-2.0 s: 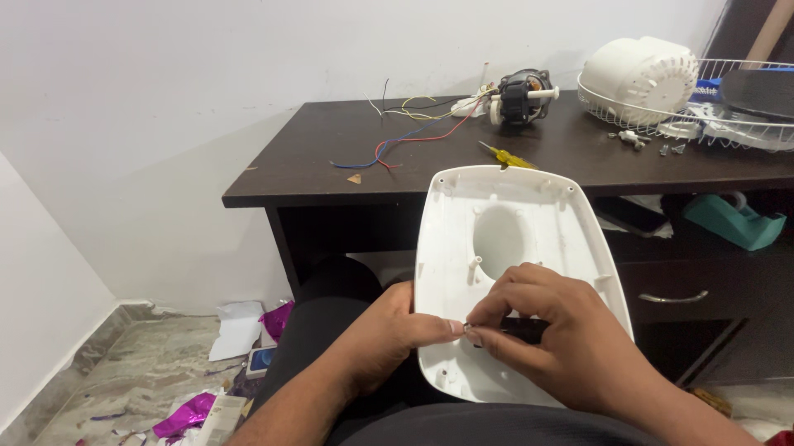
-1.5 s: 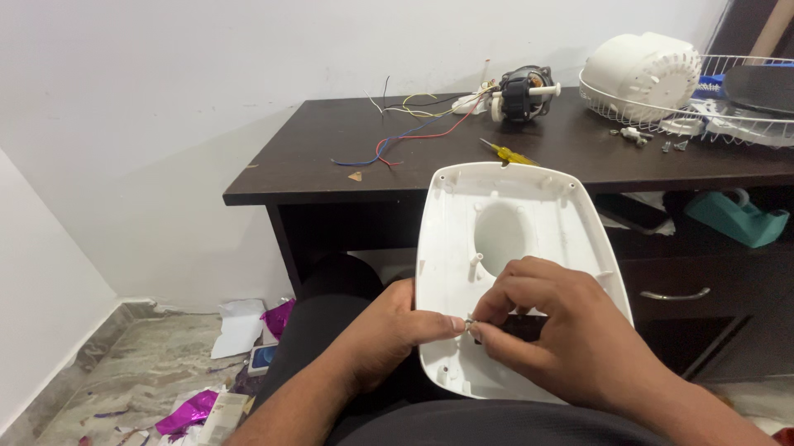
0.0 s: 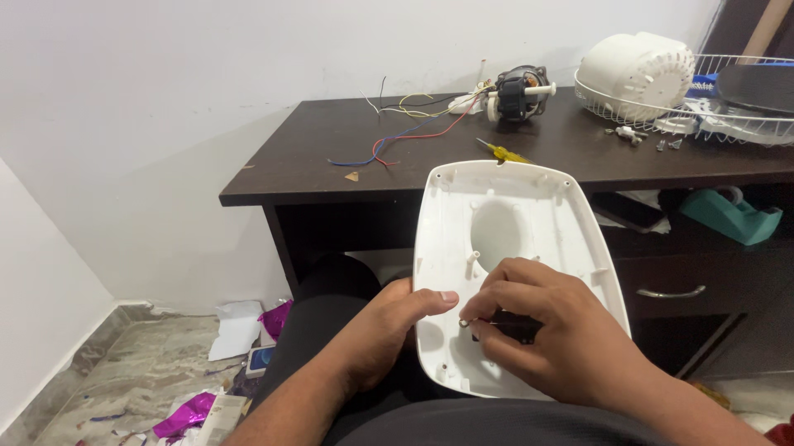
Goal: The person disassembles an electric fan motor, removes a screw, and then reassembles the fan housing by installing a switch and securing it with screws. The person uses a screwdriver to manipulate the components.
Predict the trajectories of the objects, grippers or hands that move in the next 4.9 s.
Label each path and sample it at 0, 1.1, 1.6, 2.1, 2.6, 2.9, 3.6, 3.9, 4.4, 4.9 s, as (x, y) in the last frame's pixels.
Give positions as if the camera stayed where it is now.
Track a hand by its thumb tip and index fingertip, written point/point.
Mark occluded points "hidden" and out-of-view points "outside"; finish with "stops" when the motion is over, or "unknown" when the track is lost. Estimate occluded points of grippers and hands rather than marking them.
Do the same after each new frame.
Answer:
white plastic fan base: (519, 260) (522, 255) (522, 247) (524, 248) (526, 250) (516, 272) (520, 280) (511, 277) (515, 279) (520, 278)
yellow screwdriver: (504, 152) (504, 152) (504, 152) (504, 152) (504, 152) (504, 152) (534, 106) (543, 276) (561, 307) (621, 314)
black push-button switch: (514, 327) (506, 321) (513, 315) (510, 313) (514, 317) (517, 319) (519, 328) (509, 328) (509, 330) (530, 332)
left hand: (448, 297)/(466, 298) (448, 295)/(468, 291) (438, 272)/(468, 290) (422, 248)/(470, 272) (424, 249)/(471, 268) (432, 261)/(470, 273) (454, 329)/(476, 303) (450, 328)/(470, 296) (455, 327)/(471, 298) (488, 347)/(489, 259)
right hand: (477, 335)/(475, 323) (474, 326)/(480, 315) (477, 318)/(454, 269) (469, 316)/(465, 289) (474, 323)/(477, 309) (532, 223)/(527, 222) (538, 120)/(548, 116) (522, 293)/(525, 273) (539, 327)/(547, 311) (585, 307)/(595, 317)

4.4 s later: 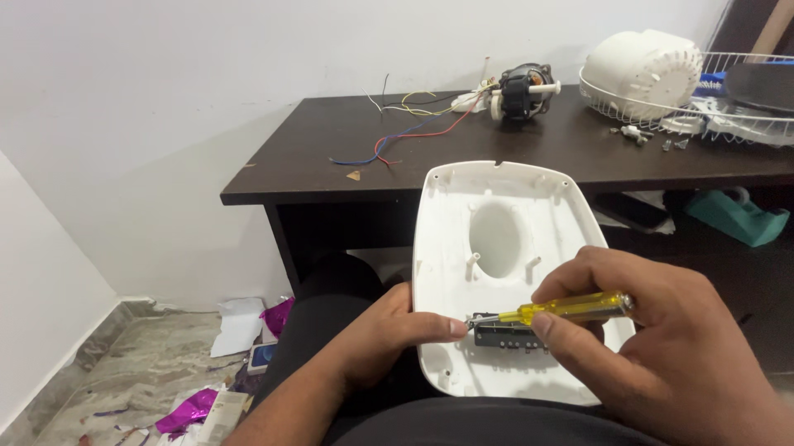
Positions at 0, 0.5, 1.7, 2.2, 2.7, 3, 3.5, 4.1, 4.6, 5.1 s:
white plastic fan base: (519, 281) (523, 280) (556, 276) (562, 278) (556, 281) (563, 283) (569, 299) (549, 281) (538, 275) (542, 279)
yellow screwdriver: (564, 310) (625, 318) (707, 320) (690, 315) (684, 314) (688, 319) (694, 296) (596, 287) stops
black push-button switch: (511, 332) (533, 335) (582, 335) (581, 337) (577, 337) (578, 342) (586, 341) (583, 342) (573, 338) (580, 341)
left hand: (457, 329)/(474, 299) (491, 350)/(492, 260) (575, 370)/(477, 245) (551, 358)/(494, 248) (557, 358)/(482, 257) (557, 370)/(495, 259) (543, 370)/(528, 268) (435, 352)/(424, 342) (415, 354)/(405, 343) (445, 349)/(425, 338)
right hand: (543, 330)/(550, 313) (589, 310)/(599, 320) (656, 308)/(673, 310) (626, 309)/(646, 311) (628, 331)/(643, 306) (606, 304)/(639, 325) (636, 300)/(630, 286) (586, 301)/(598, 312) stops

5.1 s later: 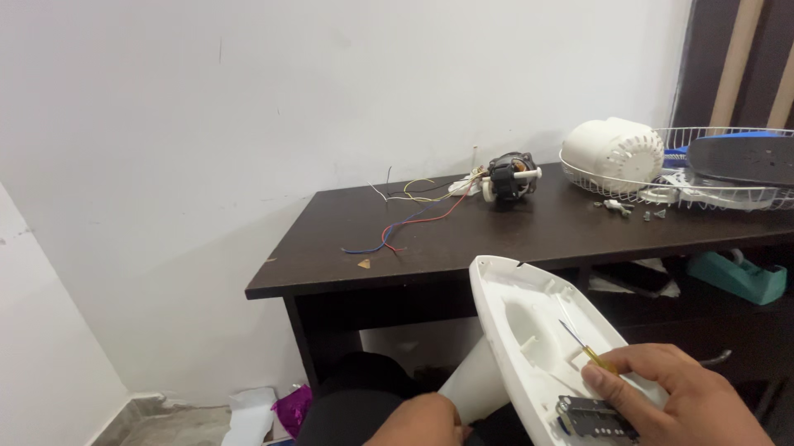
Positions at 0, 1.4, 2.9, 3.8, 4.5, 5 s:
white plastic fan base: (548, 352) (515, 387) (494, 400) (494, 403) (496, 401) (486, 399)
yellow screwdriver: (598, 361) (560, 358) (509, 344) (503, 350) (498, 352) (489, 348)
black push-button switch: (595, 418) (547, 432) (521, 430) (519, 429) (515, 430) (508, 437)
left hand: (460, 433)/(440, 422) (462, 348)/(487, 343) (449, 385)/(473, 379) (448, 377)/(473, 375) (449, 376)/(470, 378) (451, 386)/(478, 383)
right hand: (591, 374)/(607, 381) (555, 379)/(562, 384) (511, 348)/(485, 298) (506, 354)/(485, 296) (501, 367)/(478, 308) (467, 366)/(476, 310)

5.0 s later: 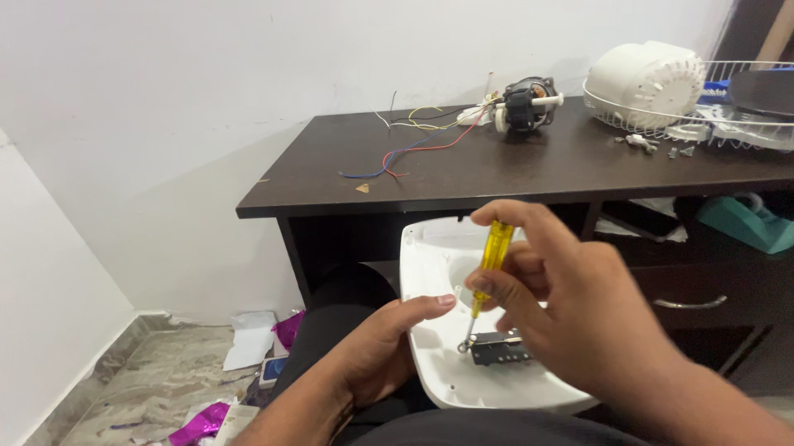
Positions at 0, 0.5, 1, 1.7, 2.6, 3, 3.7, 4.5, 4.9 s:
white plastic fan base: (481, 316) (499, 316) (497, 323) (497, 333) stops
yellow screwdriver: (491, 261) (522, 267) (508, 262) (476, 285) (475, 294) (468, 284) (468, 285) (462, 285) (462, 298)
black push-button switch: (501, 349) (526, 351) (520, 349) (507, 349) stops
left hand: (447, 299)/(474, 303) (459, 327)/(480, 308) (454, 305)/(476, 311) (512, 243)/(498, 238) (489, 235)/(504, 243) (491, 253)/(489, 234) (477, 256)/(485, 230) (478, 260)/(485, 241) (467, 255)/(488, 263)
right hand: (466, 278)/(480, 223) (491, 279)/(527, 291) (478, 256)/(504, 291) (452, 279)/(466, 297) (483, 286)/(465, 295) (472, 289)/(460, 300) (463, 301)/(453, 313) (460, 308)/(451, 317) (464, 311)/(448, 314)

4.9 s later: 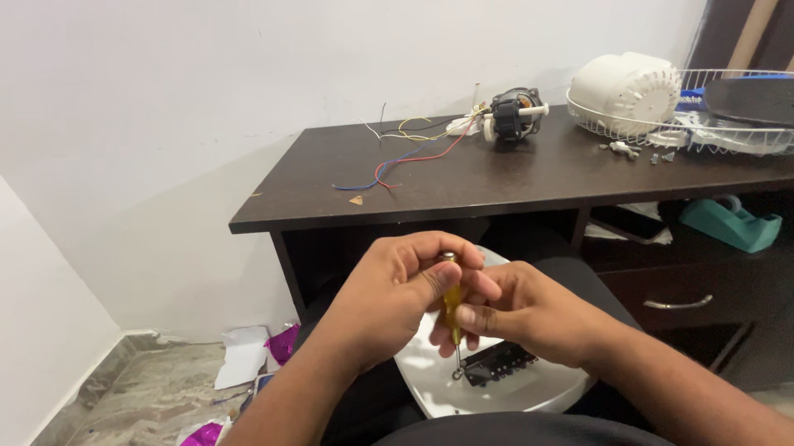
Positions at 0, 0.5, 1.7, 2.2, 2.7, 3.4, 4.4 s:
white plastic fan base: (486, 343) (486, 343) (493, 319) stops
yellow screwdriver: (453, 305) (448, 301) (557, 158) (537, 165) stops
black push-button switch: (498, 363) (498, 363) (504, 337) stops
left hand: (456, 262)/(477, 270) (458, 269)/(463, 273) (425, 305)/(430, 287) stops
right hand: (455, 318)/(440, 321) (446, 319)/(440, 328) (547, 168)/(542, 148) (600, 139)/(598, 132) (681, 151)/(691, 143) (688, 149)/(694, 148) (685, 151)/(680, 143)

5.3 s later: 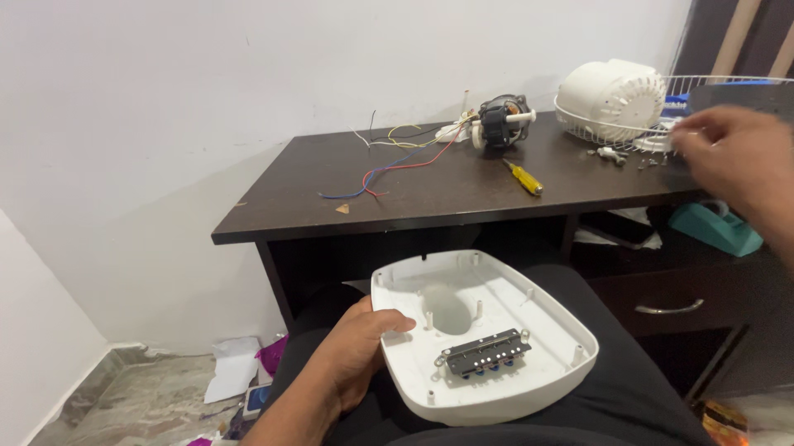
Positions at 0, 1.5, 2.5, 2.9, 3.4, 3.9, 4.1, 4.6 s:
yellow screwdriver: (524, 177) (524, 177) (524, 177) (524, 177) (524, 177) (524, 177) (519, 175) (535, 253)
black push-button switch: (485, 353) (499, 360) (498, 360) (499, 360) (496, 361) (494, 357) (496, 360) (488, 353)
left hand: (409, 321)/(419, 301) (416, 321)/(413, 280) (417, 322)/(414, 286) (417, 323)/(413, 290) (415, 322)/(423, 288) (411, 323)/(418, 286) (414, 323)/(418, 284) (408, 317)/(403, 280)
right hand: (681, 140)/(683, 139) (544, 341)/(548, 343) (541, 348)/(541, 343) (545, 351)/(547, 346) (541, 348)/(546, 343) (582, 194)/(569, 199) (523, 191)/(548, 185) (545, 223)/(531, 230)

